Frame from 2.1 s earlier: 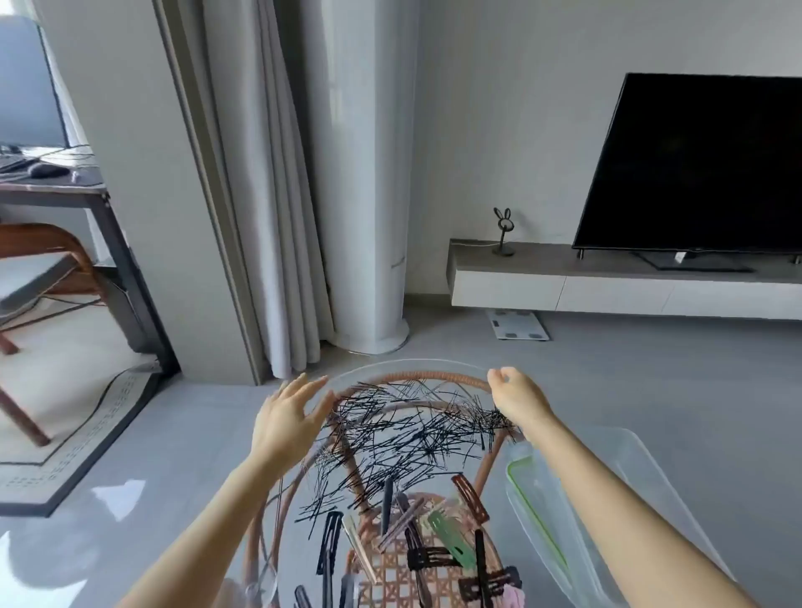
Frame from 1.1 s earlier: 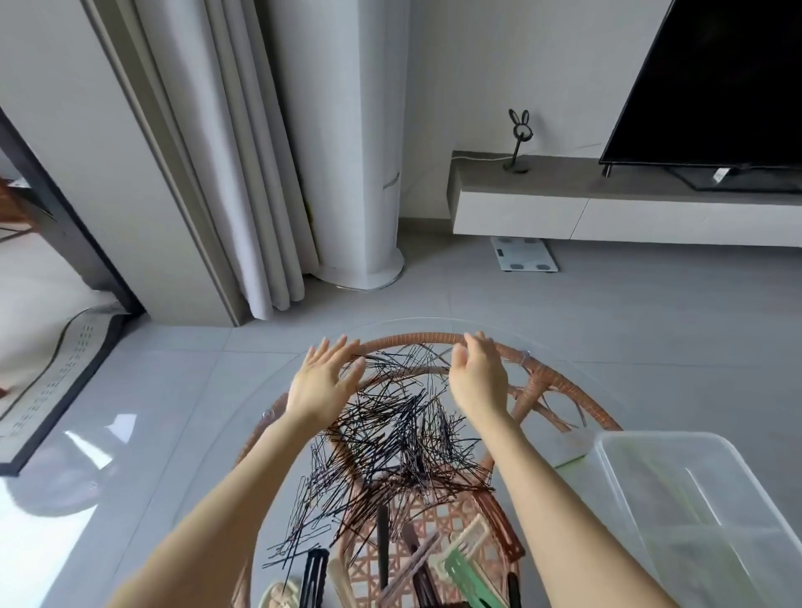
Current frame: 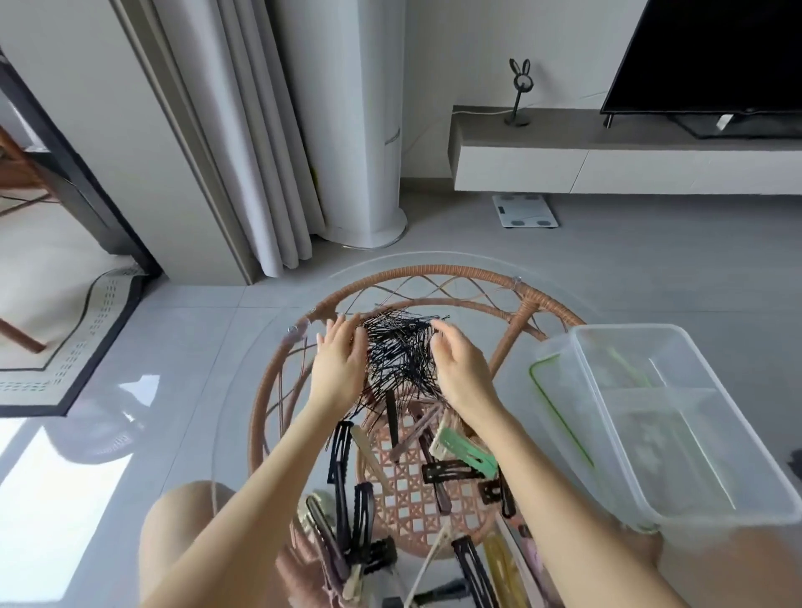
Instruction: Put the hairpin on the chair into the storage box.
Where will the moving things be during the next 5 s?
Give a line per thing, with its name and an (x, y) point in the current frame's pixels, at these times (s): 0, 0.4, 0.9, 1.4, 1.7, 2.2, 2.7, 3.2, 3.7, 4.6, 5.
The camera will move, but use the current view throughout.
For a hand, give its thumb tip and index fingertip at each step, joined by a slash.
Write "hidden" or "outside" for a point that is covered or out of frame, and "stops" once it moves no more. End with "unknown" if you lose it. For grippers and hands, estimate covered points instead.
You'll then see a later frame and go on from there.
clear plastic storage box: (670, 424) (670, 424) (670, 424) (670, 424) (662, 408) (605, 376) (627, 396) stops
pile of thin black hairpins: (399, 355) (410, 380) stops
bunch of assorted hair clips: (420, 508) (420, 508) (436, 480) (450, 487) (394, 470) (394, 470) (416, 482) (414, 500) (494, 579) (494, 579) (417, 497)
green hair clip: (467, 453) (467, 453) (448, 434) (436, 432) (446, 433) stops
amber yellow hair clip: (504, 570) (504, 570) (485, 551) (466, 531) (467, 531) (470, 531) (470, 531) (558, 462) (641, 396) (627, 432) (627, 432)
left hand: (364, 326)/(358, 312) (385, 585)/(387, 466) (464, 525)/(452, 450) (441, 455)/(434, 426) (538, 530)/(536, 475) (508, 481)/(499, 449) (402, 532)/(396, 449) (349, 466)/(355, 470) (564, 385)/(581, 375) (409, 542)/(378, 451) (393, 516)/(389, 470)
right hand: (434, 332)/(431, 317) (512, 544)/(519, 444) (459, 497)/(463, 448) (495, 434)/(495, 401) (614, 465)/(627, 453) (578, 420)/(583, 422) (446, 527)/(435, 440) (469, 495)/(451, 465) (639, 371)/(637, 379) (432, 524)/(417, 441) (445, 495)/(436, 495)

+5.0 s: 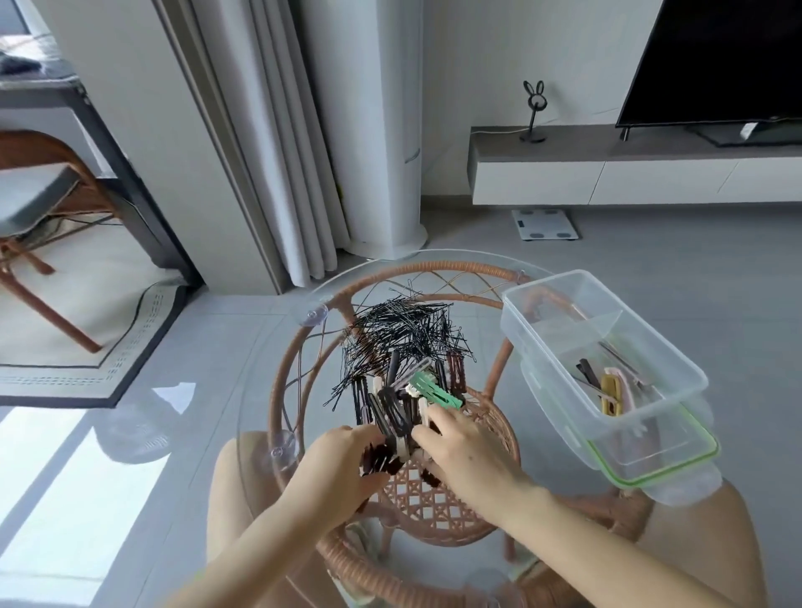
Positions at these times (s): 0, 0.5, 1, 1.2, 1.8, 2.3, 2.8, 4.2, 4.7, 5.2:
bunch of assorted hair clips: (399, 414) (424, 418) (424, 418) (424, 418) (424, 418) (414, 407) (411, 408) (614, 379) stops
green hair clip: (435, 390) (435, 390) (435, 390) (435, 390) (435, 390) (435, 390) (451, 409) (615, 406) stops
left hand: (390, 463)/(389, 427) (381, 457)/(383, 434) (488, 392)/(494, 374) (603, 356)/(609, 344) (498, 326)/(504, 315) (404, 417)/(374, 391) (390, 414)/(377, 398) (400, 421)/(403, 412) (427, 369)/(428, 359) (590, 313)/(587, 309)
right hand: (440, 451)/(431, 449) (469, 430)/(463, 427) (570, 366)/(564, 368) (663, 335)/(658, 336) (590, 364)/(587, 366) (420, 433)/(434, 393) (461, 422)/(451, 396) (450, 397)/(447, 382) (513, 409)/(500, 381) (659, 332)/(660, 334)

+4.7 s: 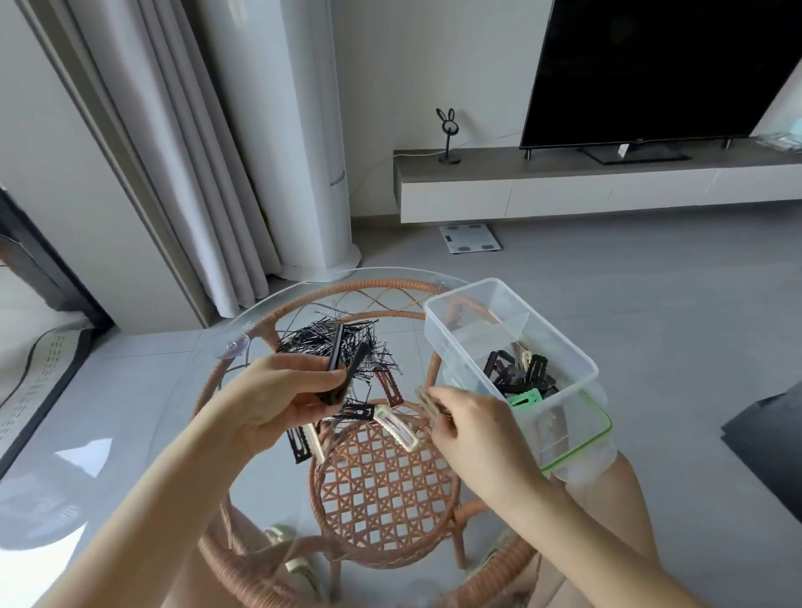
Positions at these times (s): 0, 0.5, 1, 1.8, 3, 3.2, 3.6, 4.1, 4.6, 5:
reddish-brown hair clip: (388, 385) (388, 385) (388, 385) (388, 385) (388, 385) (390, 381) (394, 383) (401, 401) (519, 347) hidden
left hand: (348, 386)/(350, 376) (497, 316)/(495, 313) (302, 407)/(277, 429) (289, 437)/(284, 447) (349, 371)/(344, 384) (349, 410)/(317, 411) (334, 416)/(319, 435) (311, 410)/(310, 433) (413, 345)/(404, 368) (470, 311)/(456, 332)
right hand: (436, 415)/(422, 389) (555, 328)/(558, 329) (387, 421)/(408, 407) (354, 432)/(349, 409) (406, 392)/(414, 376) (382, 396)/(397, 381) (399, 394)/(405, 401) (408, 412)/(410, 412) (526, 355)/(526, 351) (565, 336)/(558, 326)

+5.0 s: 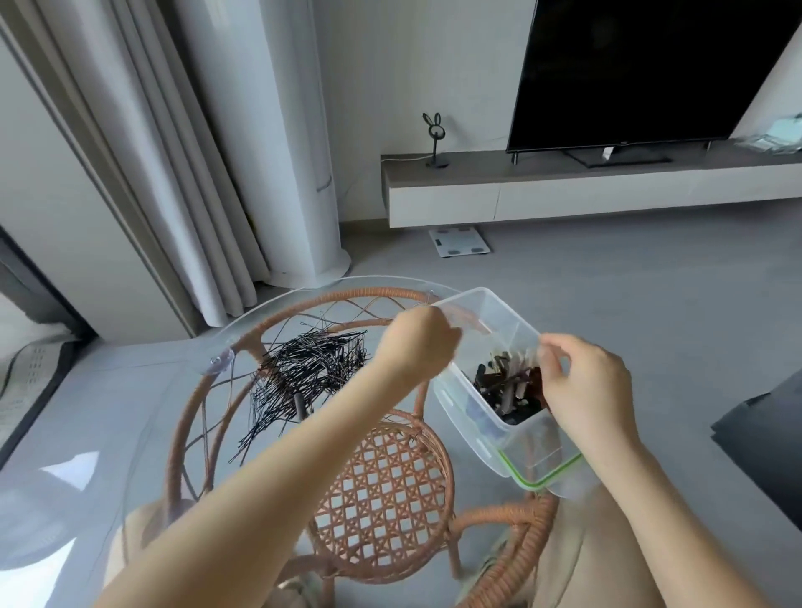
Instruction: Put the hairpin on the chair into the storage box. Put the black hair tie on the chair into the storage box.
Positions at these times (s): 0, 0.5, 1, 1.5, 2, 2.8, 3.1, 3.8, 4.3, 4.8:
clear plastic storage box: (489, 361) (489, 361) (489, 361) (489, 361) (489, 361) (489, 361) (489, 361) (477, 380) (477, 388) (477, 388)
pile of thin black hairpins: (307, 370) (307, 370) (307, 370) (307, 370) (309, 373) (324, 441) (323, 448) (332, 448) (323, 438) (321, 438)
bunch of assorted hair clips: (509, 386) (509, 386) (509, 386) (509, 386) (509, 386) (509, 386) (509, 386) (518, 384) (495, 401) (495, 401)
left hand: (450, 324)/(438, 346) (301, 414)/(290, 434) (445, 363)/(437, 370) (272, 389)/(251, 375) (311, 320)/(300, 301) (306, 370)/(327, 387) (304, 368)/(324, 381) (332, 391)/(336, 385) (322, 426)/(291, 406) (286, 417)/(285, 420)
right hand: (546, 348)/(539, 338) (434, 387)/(428, 386) (456, 338)/(452, 325) (353, 366)/(364, 350) (316, 330)/(340, 302) (326, 379)/(322, 385) (336, 363)/(337, 366) (432, 398)/(418, 370) (312, 452)/(352, 384) (349, 410)/(352, 386)

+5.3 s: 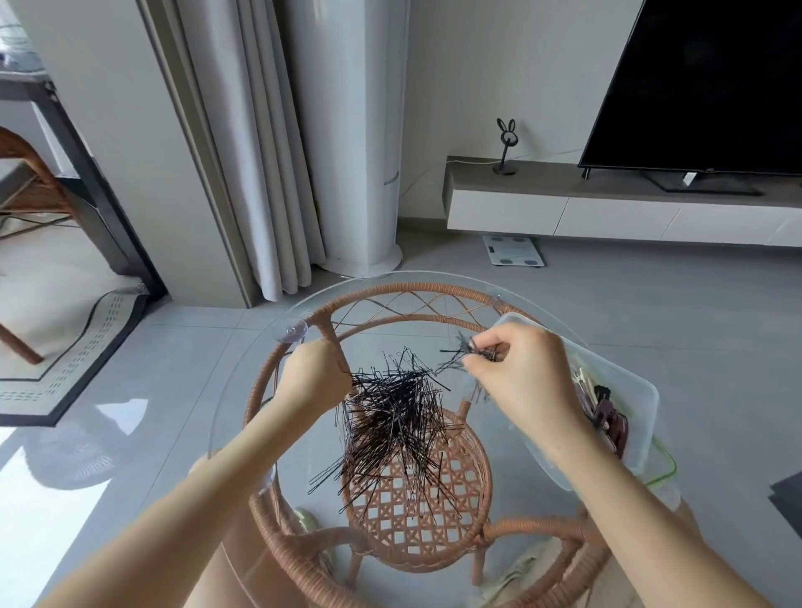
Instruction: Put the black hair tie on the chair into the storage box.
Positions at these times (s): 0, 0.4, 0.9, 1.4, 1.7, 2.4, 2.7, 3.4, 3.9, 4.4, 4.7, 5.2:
pile of thin black hairpins: (395, 420) (395, 420) (395, 420) (395, 420) (395, 420) (395, 420) (395, 420) (400, 402) stops
left hand: (329, 376)/(334, 389) (331, 370)/(330, 377) (339, 362)/(351, 370) (375, 304)/(372, 323) (465, 295)/(474, 309) (484, 327)/(490, 318) (398, 418)/(381, 360) (373, 419)/(362, 420) (367, 383)/(351, 397) (388, 347)/(378, 355) (480, 302)/(468, 312) (499, 347)/(506, 344)
right hand: (470, 354)/(469, 338) (527, 336)/(527, 335) (502, 346)/(517, 364) (538, 321)/(533, 328) (578, 319)/(570, 327) (568, 346)/(557, 354) (426, 453)/(446, 387) (421, 423)/(420, 420) (454, 386)/(447, 389) (502, 353)/(505, 366) (529, 339)/(503, 320) (583, 347)/(573, 318)

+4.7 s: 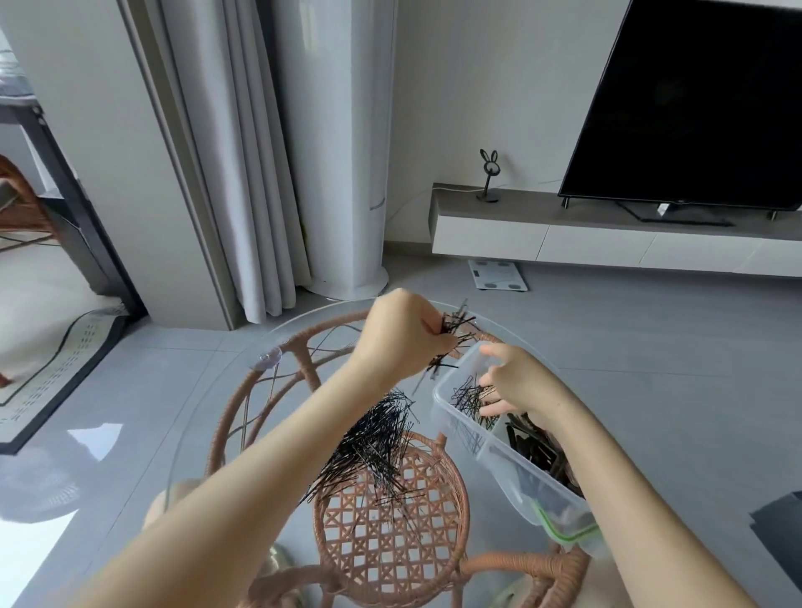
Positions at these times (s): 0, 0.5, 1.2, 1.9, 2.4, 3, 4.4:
pile of thin black hairpins: (372, 445) (372, 445) (372, 445) (349, 455) (352, 483) (359, 486) (358, 482)
left hand: (448, 332)/(436, 342) (471, 375)/(478, 373) (449, 350)/(444, 359) (362, 379)/(378, 371) (321, 410)/(337, 412) (339, 433)/(353, 431) (339, 498)/(328, 476)
right hand: (500, 368)/(476, 348) (552, 376)/(544, 347) (472, 335)/(454, 333) (364, 403)/(363, 378) (410, 460)/(391, 443) (381, 439)/(376, 431) (374, 453)/(379, 455)

